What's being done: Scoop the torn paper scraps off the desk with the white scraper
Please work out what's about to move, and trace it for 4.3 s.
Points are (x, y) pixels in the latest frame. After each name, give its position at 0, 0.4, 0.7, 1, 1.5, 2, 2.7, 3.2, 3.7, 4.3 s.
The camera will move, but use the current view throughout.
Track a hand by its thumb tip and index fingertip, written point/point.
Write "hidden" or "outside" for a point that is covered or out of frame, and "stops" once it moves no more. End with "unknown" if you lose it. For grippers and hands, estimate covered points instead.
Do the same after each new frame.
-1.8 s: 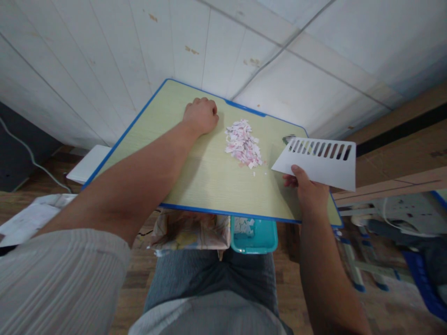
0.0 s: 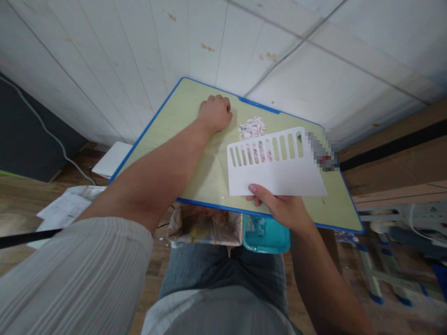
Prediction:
white slotted plastic scraper: (273, 166) (272, 165) (263, 170) (265, 173) (320, 149) (298, 152) (276, 171) (278, 173) (295, 134) (283, 142)
left hand: (235, 111)/(229, 111) (232, 111)/(228, 111) (230, 112)/(230, 112) (229, 112)/(230, 112) stops
right hand: (247, 184)/(254, 201) (245, 182)/(250, 201) (239, 191)/(250, 209) (239, 194)/(250, 212) (285, 155)/(287, 164) (269, 166)/(270, 182) (250, 188)/(255, 204) (253, 190)/(258, 204) (266, 149)/(268, 161) (256, 159)/(261, 173)

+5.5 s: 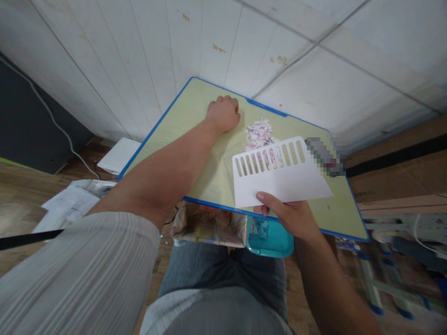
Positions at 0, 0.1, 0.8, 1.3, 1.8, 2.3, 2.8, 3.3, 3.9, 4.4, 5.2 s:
white slotted plastic scraper: (277, 174) (277, 174) (290, 123) (293, 126) (290, 127) (284, 132) (273, 152) (272, 168) (301, 137) (288, 141) (270, 167)
small white paper scrap: hidden hidden hidden hidden (248, 155) (244, 162) (236, 188) (232, 210) hidden hidden hidden
right hand: (254, 193)/(264, 210) (254, 194)/(262, 211) (260, 139)/(264, 154) (267, 144)/(271, 153) (262, 142)/(266, 155) (258, 150)/(264, 163) (250, 173)/(262, 188) (247, 189)/(256, 201) (266, 151)/(270, 163) (260, 159)/(266, 171) (250, 192)/(258, 205)

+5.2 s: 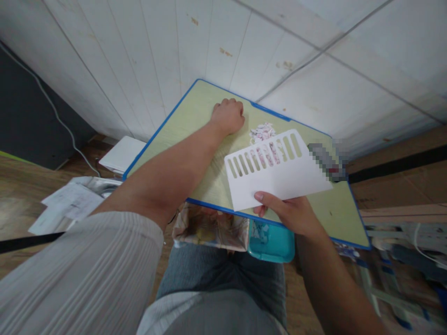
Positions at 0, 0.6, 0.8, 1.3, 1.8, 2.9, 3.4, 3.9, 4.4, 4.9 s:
white slotted plastic scraper: (274, 171) (338, 164) (320, 157) (317, 135) (303, 122) (277, 133) (262, 120) (266, 136) (324, 167) (305, 166)
left hand: (238, 118)/(241, 115) (237, 118)/(239, 117) (236, 117)/(239, 117) (230, 110)/(236, 112) (227, 112)/(232, 115) (232, 106)/(236, 109) (230, 104)/(234, 105) (227, 102)/(229, 101) (233, 96)/(232, 97) (230, 131)/(227, 125)
right hand: (253, 195)/(261, 209) (314, 171)/(319, 168) (301, 166)/(304, 165) (299, 151)/(301, 157) (289, 137)/(289, 143) (269, 147)/(264, 151) (246, 120)/(252, 120) (256, 152)/(255, 155) (296, 167)/(286, 177) (279, 175)/(277, 184)

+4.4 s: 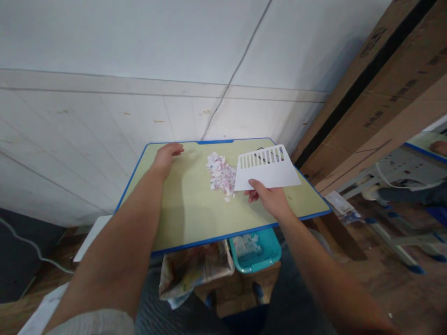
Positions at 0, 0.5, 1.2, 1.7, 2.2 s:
white slotted plastic scraper: (265, 169) (253, 175) (272, 190) (268, 187) (239, 165)
left hand: (180, 147)/(181, 148) (190, 172)/(188, 168) (193, 188)/(186, 177) (195, 187)/(184, 176) (196, 187)/(191, 175)
right hand: (246, 179)/(247, 189) (239, 190)/(243, 198) (259, 202)/(264, 206) (253, 194)/(255, 197) (224, 180)/(225, 178)

